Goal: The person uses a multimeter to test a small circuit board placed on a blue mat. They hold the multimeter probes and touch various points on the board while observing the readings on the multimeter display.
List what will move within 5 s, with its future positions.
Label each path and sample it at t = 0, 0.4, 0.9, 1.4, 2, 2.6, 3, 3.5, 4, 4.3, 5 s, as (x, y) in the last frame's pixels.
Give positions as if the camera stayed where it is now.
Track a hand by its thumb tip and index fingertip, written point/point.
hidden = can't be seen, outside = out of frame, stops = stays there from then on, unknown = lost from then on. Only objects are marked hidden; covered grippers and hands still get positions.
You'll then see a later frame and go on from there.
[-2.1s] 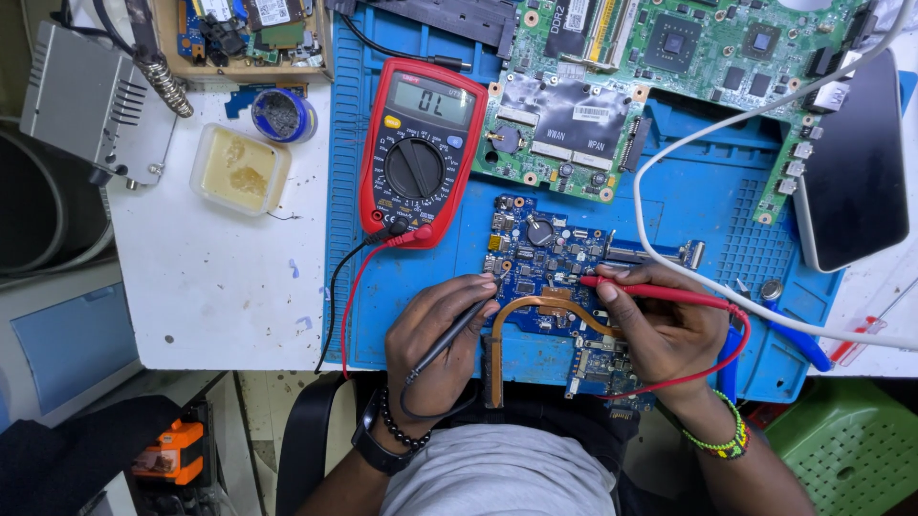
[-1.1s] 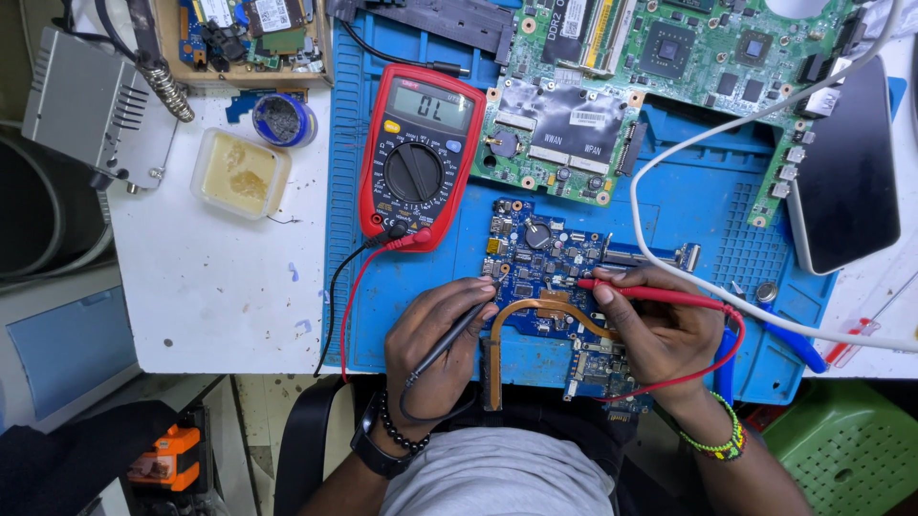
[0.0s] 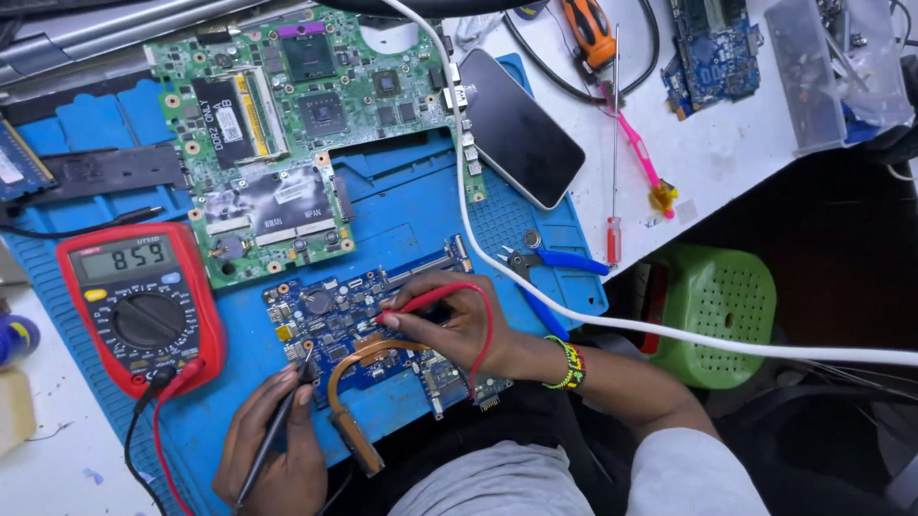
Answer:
red multimeter probe: (420, 301) (424, 300) (437, 286) (440, 281) (441, 281) (442, 283) (441, 284) (441, 284) (437, 286) stops
right hand: (385, 317)/(385, 306) (387, 315)/(392, 304) (406, 297)/(409, 288) (412, 289)/(417, 282) (410, 292)/(416, 286) (406, 293)/(411, 288) (405, 294)/(410, 289) (405, 295)/(411, 288) (406, 299)/(409, 290) (404, 301)/(408, 294) (400, 304)/(405, 296)

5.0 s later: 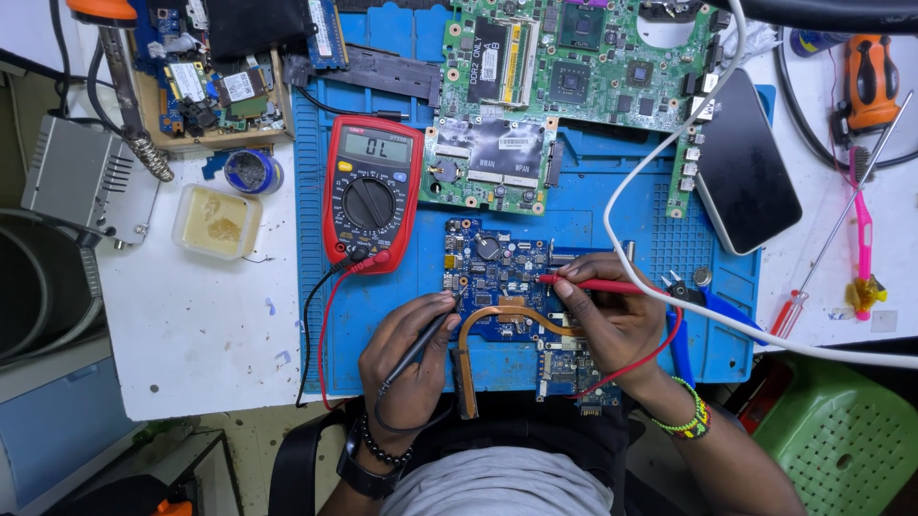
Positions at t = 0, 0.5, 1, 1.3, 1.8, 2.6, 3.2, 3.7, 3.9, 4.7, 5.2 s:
red multimeter probe: (598, 285) (597, 284) (597, 286) (597, 286) (597, 286) (599, 287) (605, 286) (613, 281) (610, 283) (579, 319) (583, 321)
right hand: (561, 283)/(569, 278) (561, 284)/(569, 279) (559, 284)/(568, 279) (559, 285)/(568, 279) (560, 285)/(568, 280) (563, 284)/(570, 280) (567, 283)/(575, 277) (577, 276)/(586, 272) (573, 281)/(582, 278) (538, 314)/(548, 309) (544, 309)/(562, 309)

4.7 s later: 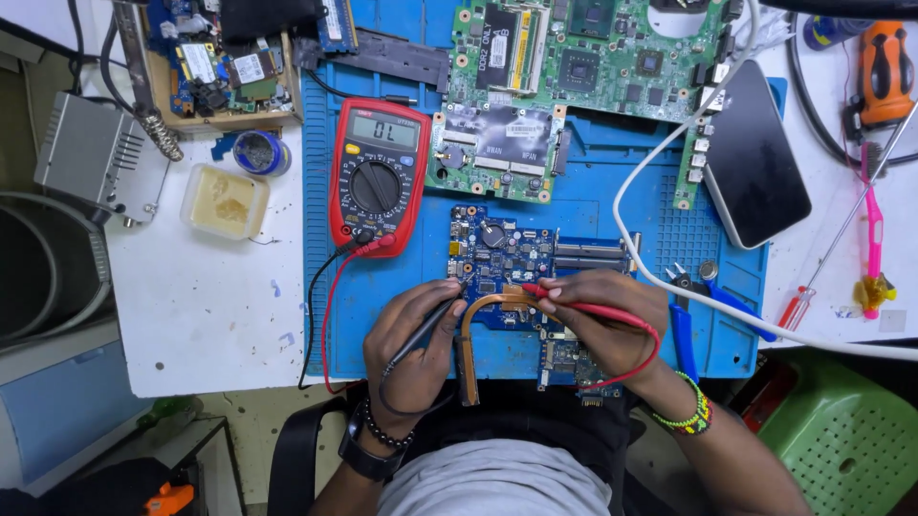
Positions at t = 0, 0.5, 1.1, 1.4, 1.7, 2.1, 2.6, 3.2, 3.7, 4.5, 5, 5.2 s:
red multimeter probe: (585, 307) (590, 309) (590, 305) (591, 307) (587, 307) (588, 305) (568, 310) stops
right hand: (544, 301)/(555, 297) (551, 297)/(569, 297) (553, 291)/(569, 296) (553, 290)/(569, 295) (549, 291)/(565, 295) (549, 291)/(566, 293) (536, 309)/(540, 301) (537, 305)/(543, 297) (534, 310)/(532, 300) (543, 300)/(542, 293) stops

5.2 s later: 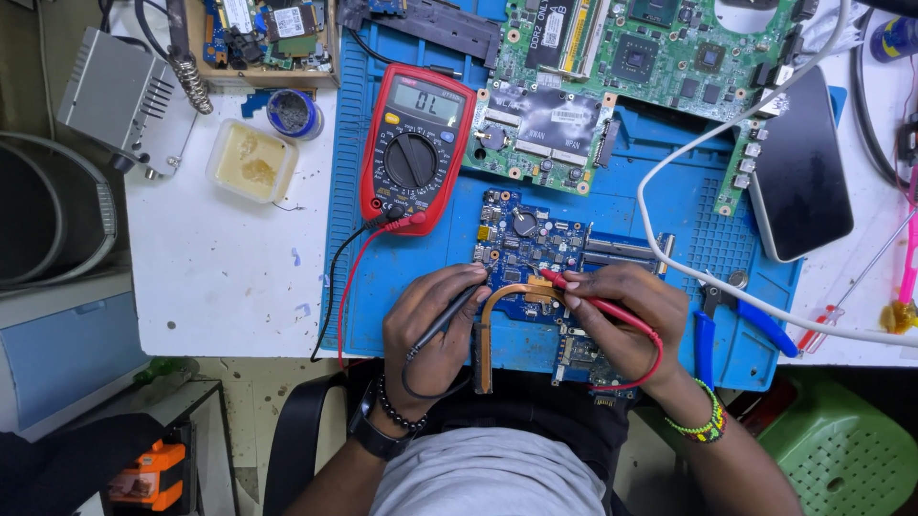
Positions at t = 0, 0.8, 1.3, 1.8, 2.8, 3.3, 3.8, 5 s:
red multimeter probe: (597, 302) (596, 301) (595, 300) (594, 300) (590, 300) (590, 301) (589, 303) (621, 307)
right hand: (569, 297)/(569, 289) (569, 296)/(570, 290) (570, 296)/(568, 289) (570, 297)/(568, 287) (565, 298)/(564, 288) (565, 298)/(563, 289) (564, 298)/(563, 288) (591, 292)/(594, 294)

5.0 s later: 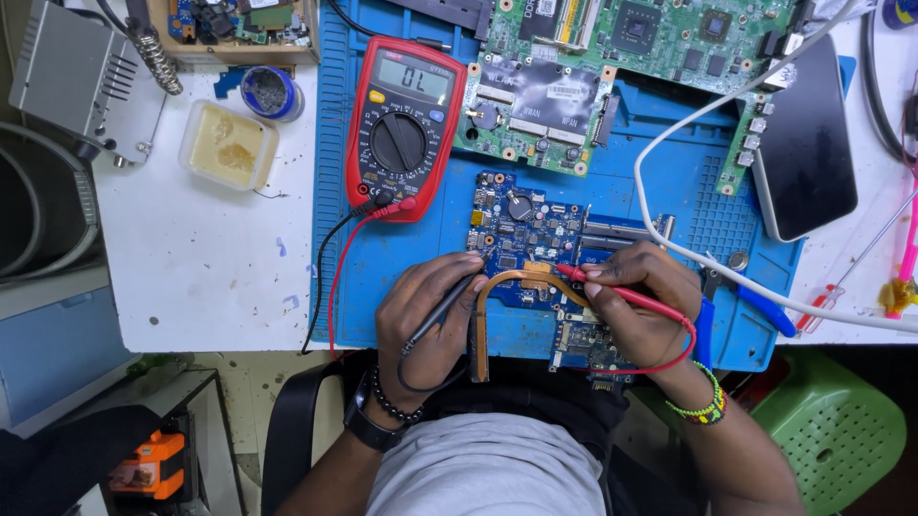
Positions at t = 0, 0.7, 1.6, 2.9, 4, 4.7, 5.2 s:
red multimeter probe: (622, 292) (622, 287) (624, 290) (640, 281) stops
right hand: (591, 278)/(594, 279) (592, 271)/(596, 275) (593, 271)/(598, 274) (615, 264)/(620, 268) (606, 261)/(609, 265) stops

